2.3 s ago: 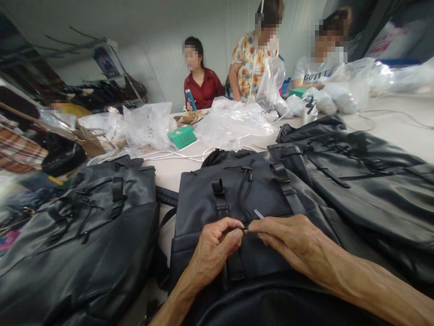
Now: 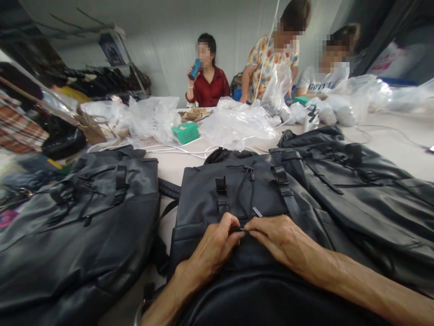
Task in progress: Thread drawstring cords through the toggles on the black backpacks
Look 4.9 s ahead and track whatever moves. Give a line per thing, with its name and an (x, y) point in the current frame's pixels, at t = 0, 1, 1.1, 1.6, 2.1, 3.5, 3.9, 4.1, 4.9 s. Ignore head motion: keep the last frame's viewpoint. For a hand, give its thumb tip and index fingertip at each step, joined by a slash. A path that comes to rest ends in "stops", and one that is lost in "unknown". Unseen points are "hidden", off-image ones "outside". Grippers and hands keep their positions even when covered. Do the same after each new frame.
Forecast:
thin metal threading tool: (257, 213) (251, 210) (252, 210) (255, 213) (252, 212) hidden hidden hidden (241, 205)
black drawstring cord with toggle: (245, 208) (241, 205) (242, 206) (243, 208) (240, 207) (249, 189) (247, 188) stops
left hand: (242, 232)/(241, 230) (238, 227)/(238, 228) (238, 228)/(239, 229) (241, 238)/(244, 236) (239, 234)/(240, 232) (245, 190)/(246, 200) (237, 191)/(243, 193) (233, 191)/(240, 193) (232, 193)/(240, 197)
right hand: (254, 232)/(246, 240) (245, 228)/(239, 232) (245, 229)/(239, 233) (253, 236)/(251, 246) (253, 234)/(233, 231) (254, 202)/(237, 193) (251, 202)/(246, 205) (248, 204)/(244, 208) (243, 204)/(244, 210)

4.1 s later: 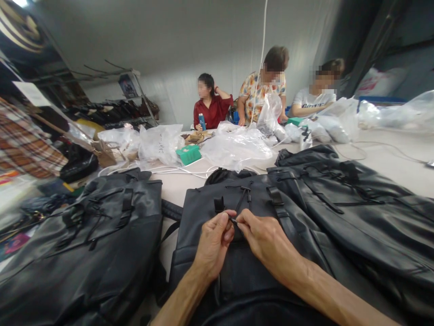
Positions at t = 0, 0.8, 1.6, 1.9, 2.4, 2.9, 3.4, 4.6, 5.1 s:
left hand: (227, 212)/(235, 214) (226, 215)/(235, 218) (216, 212)/(225, 213) (220, 214)/(230, 215) (222, 216)/(233, 215) (221, 217)/(229, 216) (225, 217)/(234, 220) (224, 218)/(229, 227) (222, 215)/(232, 217)
right hand: (243, 225)/(239, 229) (237, 225)/(238, 231) (238, 228)/(227, 235) (236, 226)/(232, 235) (230, 224)/(232, 233) (232, 225)/(230, 232) (236, 225)/(233, 233) (229, 221)/(218, 211) (232, 222)/(219, 214)

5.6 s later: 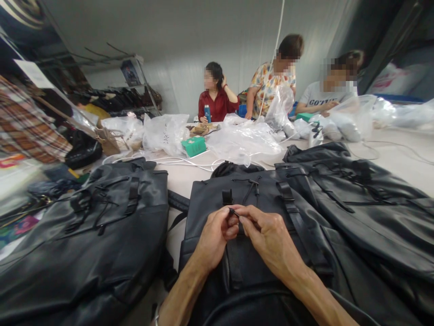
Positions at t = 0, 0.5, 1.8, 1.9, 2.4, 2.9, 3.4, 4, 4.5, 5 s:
thin metal threading tool: hidden hidden (241, 226) (241, 226) hidden hidden hidden (233, 216) stops
left hand: (228, 206)/(241, 213) (229, 207)/(239, 217) (230, 205)/(233, 207) (229, 205)/(234, 207) (228, 205)/(232, 207) (232, 207)/(236, 207) (234, 208)/(238, 210) (229, 205)/(235, 210) stops
right hand: (243, 217)/(233, 213) (245, 219)/(230, 208) (242, 215)/(234, 211) (242, 215)/(234, 209) (239, 213)/(231, 208) (242, 216)/(232, 215) (243, 224)/(236, 223) (233, 211)/(230, 206) (232, 213)/(232, 201) (236, 214)/(232, 201)

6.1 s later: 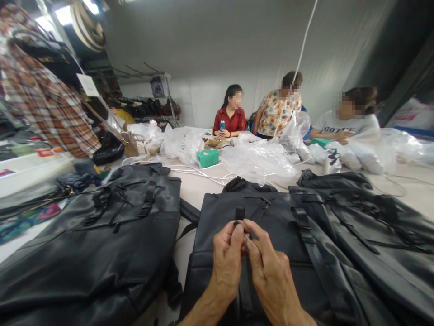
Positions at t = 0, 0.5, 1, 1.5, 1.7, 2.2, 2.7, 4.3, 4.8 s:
thin metal threading tool: (247, 239) (247, 235) (252, 234) (254, 218) (232, 231) (240, 239) (249, 271) (258, 281) (260, 257)
black drawstring cord with toggle: (254, 216) (253, 214) (254, 213) (236, 217) (238, 228) (239, 230) (252, 242) (258, 258) (269, 229)
left hand: (243, 224)/(248, 234) (238, 221)/(245, 222) (248, 227)/(256, 239) (223, 212)/(232, 211) (233, 222)/(235, 240) (224, 226)/(228, 236) (252, 247)/(244, 271) (259, 275)/(262, 271) (227, 275)/(228, 280)
right hand: (252, 239)/(243, 222) (254, 239)/(247, 224) (256, 237)/(248, 221) (263, 230)/(253, 225) (239, 234)/(233, 227) (249, 236)/(244, 228) (256, 255)/(248, 239) (263, 269)/(260, 270) (268, 253)/(267, 253)

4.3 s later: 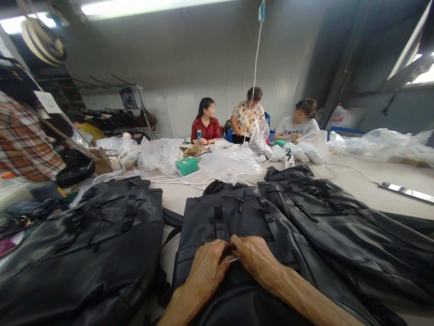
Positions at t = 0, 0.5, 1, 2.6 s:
black backpack: (241, 263) (241, 263) (250, 283) hidden
thin metal threading tool: (234, 259) (235, 241) (319, 239) hidden
black drawstring cord with toggle: (232, 240) (239, 217) (241, 224) hidden
left hand: (232, 252)/(236, 249) (207, 257)/(209, 263) (177, 284)/(174, 281) unknown
right hand: (237, 248)/(235, 250) (240, 236)/(240, 237) (319, 232)/(325, 247) unknown

